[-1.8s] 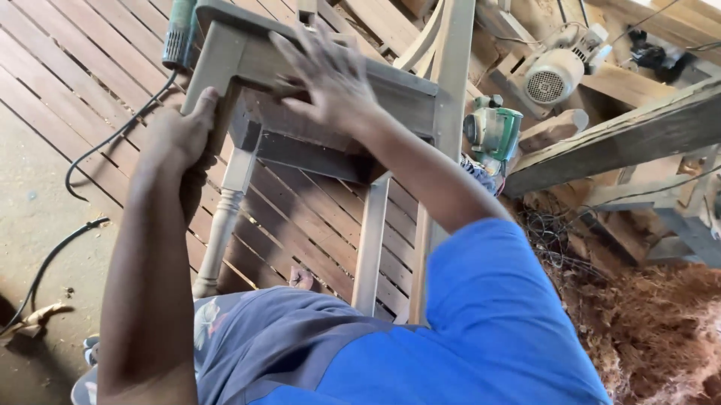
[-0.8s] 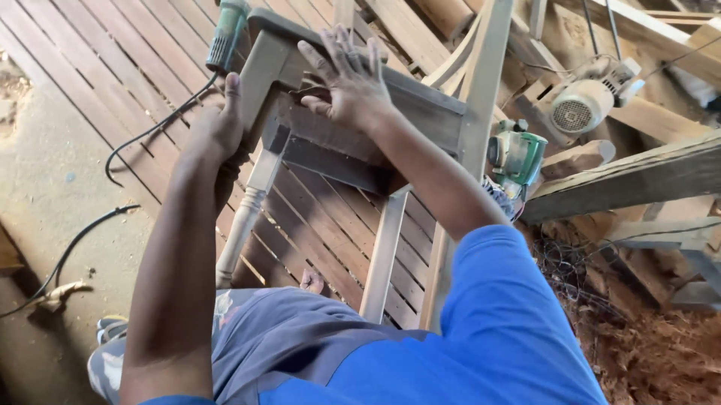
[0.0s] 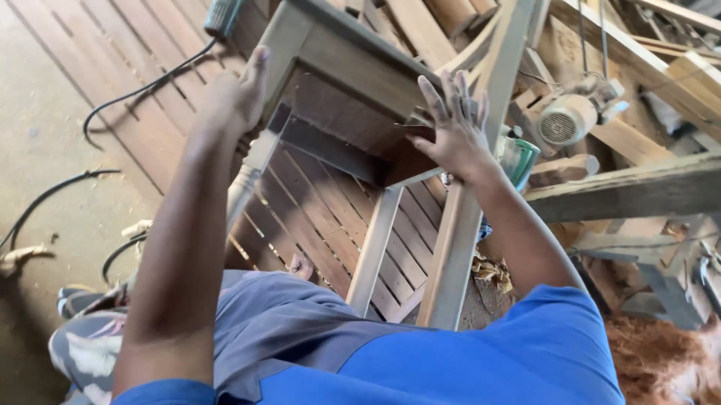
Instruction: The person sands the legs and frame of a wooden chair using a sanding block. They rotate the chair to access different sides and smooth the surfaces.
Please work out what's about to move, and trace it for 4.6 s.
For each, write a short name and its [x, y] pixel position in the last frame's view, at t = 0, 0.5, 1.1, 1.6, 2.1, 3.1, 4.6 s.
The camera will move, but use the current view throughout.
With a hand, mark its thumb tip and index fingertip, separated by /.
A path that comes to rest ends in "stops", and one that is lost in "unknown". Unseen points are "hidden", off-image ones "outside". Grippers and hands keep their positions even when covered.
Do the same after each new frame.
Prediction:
folded sandpaper sanding block: [420, 121] [384, 103] [359, 87] [332, 69] [335, 73] [342, 79] [372, 107]
left hand: [265, 48]/[248, 92] [262, 48]/[256, 85] [267, 52]/[257, 80] [264, 45]/[256, 96] [270, 51]/[261, 107] [263, 49]/[262, 113] [275, 61]/[267, 110]
right hand: [404, 145]/[415, 78] [385, 125]/[408, 69] [348, 105]/[365, 44] [329, 90]/[339, 29] [333, 99]/[334, 30] [329, 96]/[343, 29] [368, 117]/[359, 73]

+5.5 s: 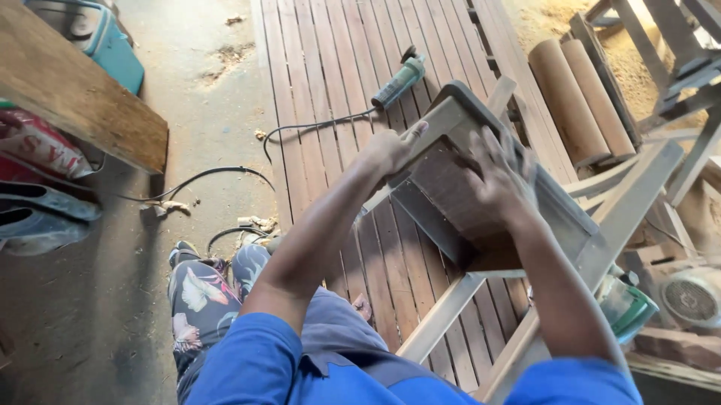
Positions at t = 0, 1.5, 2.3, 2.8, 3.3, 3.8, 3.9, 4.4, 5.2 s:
folded sandpaper sanding block: [469, 161] [460, 150] [531, 223] [519, 203] [482, 175] [475, 157] [492, 179] [455, 144] [509, 202]
left hand: [430, 131]/[401, 158] [427, 125]/[401, 160] [424, 123]/[401, 157] [424, 122]/[394, 147] [424, 121]/[398, 142] [426, 117]/[404, 150] [424, 119]/[403, 145] [420, 122]/[400, 137] [429, 130]/[400, 155]
right hand: [465, 171]/[475, 136] [458, 164]/[460, 124] [521, 228]/[534, 188] [503, 212]/[525, 171] [477, 185]/[494, 145] [470, 173]/[488, 133] [484, 191]/[505, 149] [468, 160]/[470, 116] [502, 210]/[503, 175]

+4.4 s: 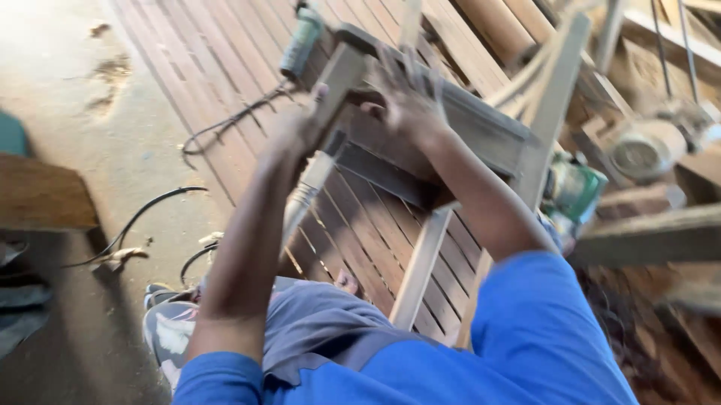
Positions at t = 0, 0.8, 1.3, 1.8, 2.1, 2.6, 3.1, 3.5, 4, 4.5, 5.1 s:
folded sandpaper sanding block: [367, 93] [439, 135] [435, 128] [408, 108] [442, 128] [447, 134] [402, 117] [423, 120] [440, 130] [438, 132] [392, 101]
left hand: [323, 83]/[313, 104] [332, 90]/[318, 124] [331, 90]/[314, 122] [324, 78]/[311, 101] [325, 80]/[309, 118] [335, 84]/[315, 118] [332, 87]/[314, 122] [334, 87]/[316, 120] [336, 87]/[318, 122] [335, 88]/[317, 124] [316, 78]/[313, 114]
right hand: [386, 106]/[372, 58] [436, 145]/[425, 110] [429, 138]/[426, 97] [401, 123]/[400, 77] [436, 139]/[438, 94] [436, 144]/[437, 104] [394, 127]/[395, 82] [411, 130]/[412, 83] [426, 139]/[430, 97] [427, 142]/[431, 97] [395, 115]/[401, 69]

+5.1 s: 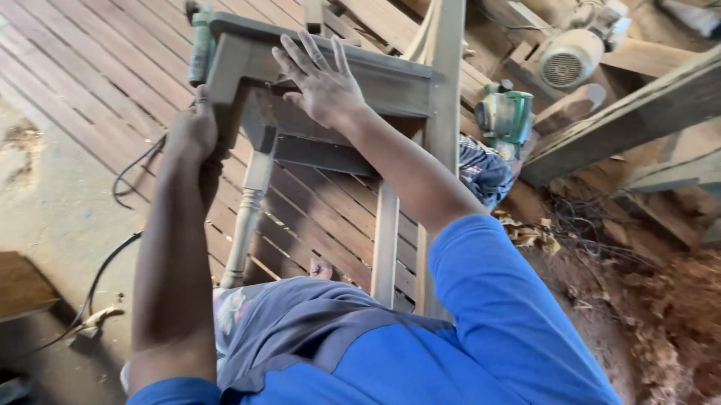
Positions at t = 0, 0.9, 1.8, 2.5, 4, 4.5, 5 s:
folded sandpaper sanding block: [287, 84] [397, 99] [325, 92] [311, 91] [300, 92] [268, 85] [281, 89]
left hand: [204, 83]/[220, 121] [349, 191]/[336, 186] [221, 226]/[194, 238] [217, 222]/[197, 234] [211, 222]/[193, 241] stops
right hand: [294, 97]/[283, 49] [402, 117]/[395, 96] [320, 104]/[315, 58] [307, 104]/[291, 63] [303, 103]/[284, 64] [281, 98]/[261, 57] [285, 99]/[265, 59]

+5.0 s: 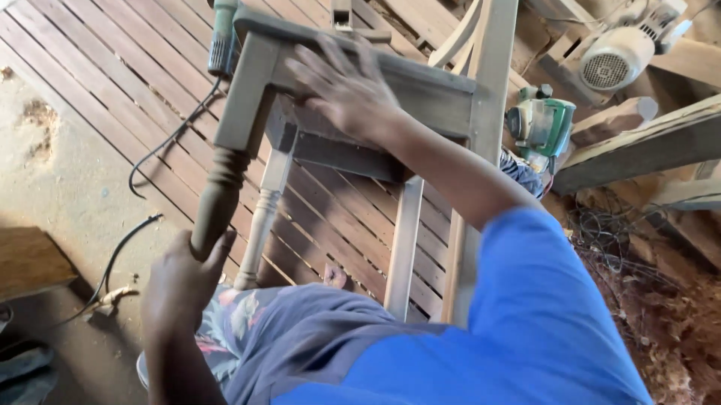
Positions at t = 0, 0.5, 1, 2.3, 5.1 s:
folded sandpaper sanding block: [309, 93] [343, 102] [272, 63] [270, 94] [269, 94]
right hand: [313, 104]/[294, 60] [344, 115]/[330, 75] [276, 82]/[273, 48] [262, 109]/[267, 94] [241, 95]/[260, 88]

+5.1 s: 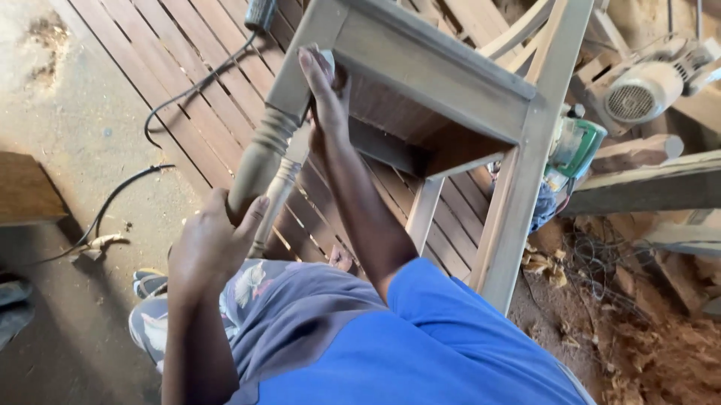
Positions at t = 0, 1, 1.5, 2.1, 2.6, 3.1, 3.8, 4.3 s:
folded sandpaper sanding block: [324, 63] [325, 63] [322, 72] [331, 89] [313, 31] [542, 13] [594, 28] [411, 75]
left hand: [263, 198]/[237, 212] [261, 194]/[235, 207] [267, 191]/[241, 205] [267, 194]/[241, 210] [262, 201]/[237, 213] [335, 74]/[271, 20] [346, 92]/[386, 35] [311, 107]/[301, 29]
right hand: [300, 58]/[314, 54] [302, 60]/[307, 54] [307, 68]/[326, 59] [319, 97]/[338, 76] [313, 49]/[310, 11] [531, 1]/[509, 20] [638, 20]/[575, 8] [395, 81]/[408, 62]

